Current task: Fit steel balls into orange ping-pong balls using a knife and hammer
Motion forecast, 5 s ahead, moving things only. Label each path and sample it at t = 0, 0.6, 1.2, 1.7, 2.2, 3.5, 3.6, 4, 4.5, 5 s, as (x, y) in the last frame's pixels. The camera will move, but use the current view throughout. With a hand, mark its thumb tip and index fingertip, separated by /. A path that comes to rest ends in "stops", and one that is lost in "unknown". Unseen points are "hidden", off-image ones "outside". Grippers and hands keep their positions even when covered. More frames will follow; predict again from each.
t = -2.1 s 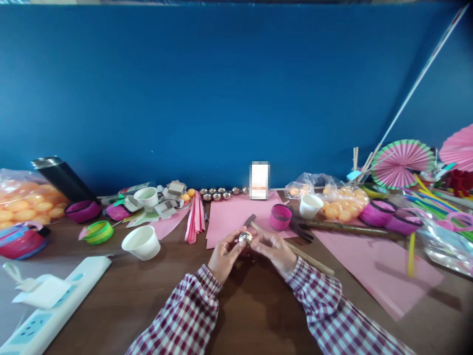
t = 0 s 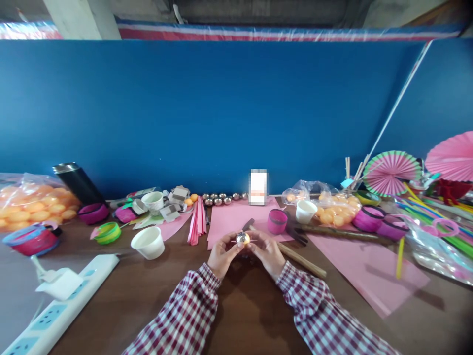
orange ball with shiny metal cap: (243, 239) (245, 239) (245, 239) (229, 231) (222, 231) (230, 232) stops
left hand: (242, 244)/(243, 232) (244, 243)/(243, 230) (247, 247)/(243, 230) (228, 232)/(228, 224) (228, 235)/(222, 223) (234, 236)/(231, 225) (234, 237)/(231, 224) (236, 239)/(233, 225) (232, 235)/(233, 228) (237, 239)/(233, 225)
right hand: (249, 246)/(247, 236) (248, 246)/(247, 232) (245, 247)/(249, 235) (265, 239)/(257, 228) (266, 237)/(260, 225) (262, 238)/(258, 221) stops

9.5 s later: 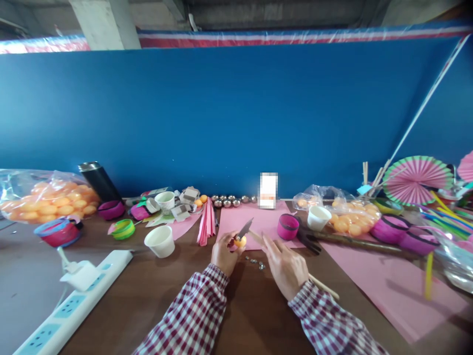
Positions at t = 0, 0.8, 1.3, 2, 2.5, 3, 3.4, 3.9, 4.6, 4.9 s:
hammer with wooden handle: (288, 261) (288, 260) (292, 256) (299, 257) (297, 260) (300, 263) stops
right hand: (267, 249)/(264, 232) (266, 249)/(263, 232) (271, 245)/(266, 229) (281, 245)/(272, 237) (276, 245)/(275, 246) (277, 246)/(276, 244) (266, 251)/(262, 254) (260, 257)/(252, 253) (257, 264)/(256, 264) (261, 255)/(258, 256)

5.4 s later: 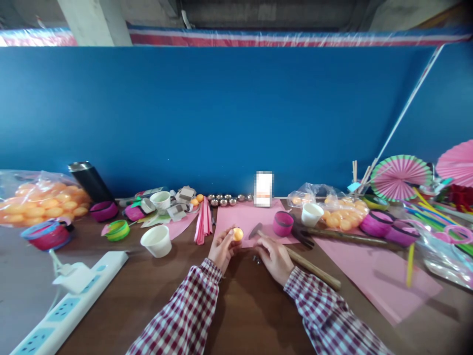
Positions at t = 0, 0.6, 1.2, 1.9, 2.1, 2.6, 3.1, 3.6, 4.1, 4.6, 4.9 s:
orange ball with shiny metal cap: (237, 235) (242, 237) (248, 240) (249, 240) (250, 239) (250, 240) (250, 239) (250, 241) (251, 241) stops
left hand: (235, 232)/(236, 225) (243, 239)/(241, 227) (251, 246)/(248, 232) (254, 249)/(250, 234) (254, 249)/(250, 234) (254, 249)/(250, 234) (254, 248)/(250, 234) (253, 248)/(249, 235) (253, 248)/(251, 235) (254, 248)/(253, 236) (255, 250)/(254, 237)
right hand: (259, 247)/(256, 249) (260, 243)/(257, 246) (258, 243)/(257, 242) (259, 242)/(255, 248) (258, 243)/(256, 248) (259, 244)/(257, 249) (258, 245)/(258, 250) (259, 245)/(259, 249) (259, 246)/(255, 237) stops

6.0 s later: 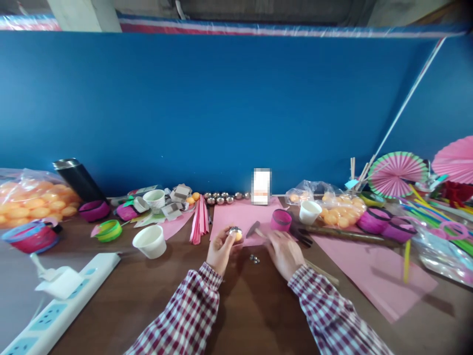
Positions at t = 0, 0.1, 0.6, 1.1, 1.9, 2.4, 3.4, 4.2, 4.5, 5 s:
hammer with wooden handle: (293, 254) (293, 255) (293, 252) (281, 255) (283, 254) (284, 254) (291, 251) (294, 255) stops
small shiny metal piece: (256, 260) (256, 260) (256, 260) (256, 260) (256, 260) (256, 260) (256, 260) (256, 260) (257, 260) (255, 247)
left hand: (234, 233)/(235, 225) (231, 231)/(229, 222) (232, 235)/(227, 224) (236, 239)/(232, 229) (239, 241)/(230, 229) (237, 240)/(231, 226) (237, 239)/(231, 228) (237, 239)/(231, 229) (238, 239)/(232, 228) (242, 241)/(238, 228)
right hand: (265, 242)/(261, 233) (273, 243)/(268, 237) (272, 238)/(268, 231) (263, 246)/(255, 228) (265, 244)/(258, 225) (266, 244)/(258, 226) (272, 239)/(263, 222) (260, 255)/(259, 254) (260, 260)/(258, 260) (256, 248)/(257, 250)

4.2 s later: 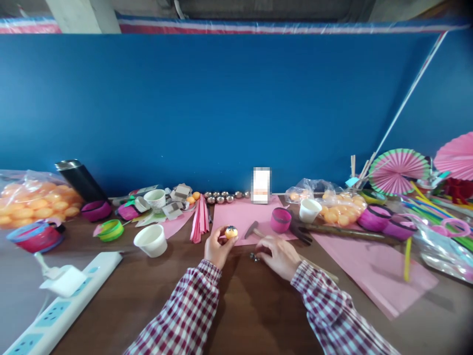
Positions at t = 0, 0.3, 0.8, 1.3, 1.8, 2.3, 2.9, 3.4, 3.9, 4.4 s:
orange ball with shiny metal cap: (231, 233) (232, 234) (238, 234) (243, 237) (246, 239) stops
small shiny metal piece: (256, 257) (256, 258) (254, 245) (252, 239) hidden hidden hidden hidden hidden hidden
left hand: (237, 237)/(230, 227) (238, 237)/(232, 227) (242, 239)/(238, 227) (245, 242)/(243, 229) (251, 247)/(247, 232) (252, 246)/(247, 232) (252, 247)/(248, 232) (250, 247)/(248, 231) stops
right hand: (260, 254)/(259, 252) (260, 258)/(258, 258) (256, 246)/(256, 248) (255, 242)/(254, 240) (255, 243)/(255, 245) stops

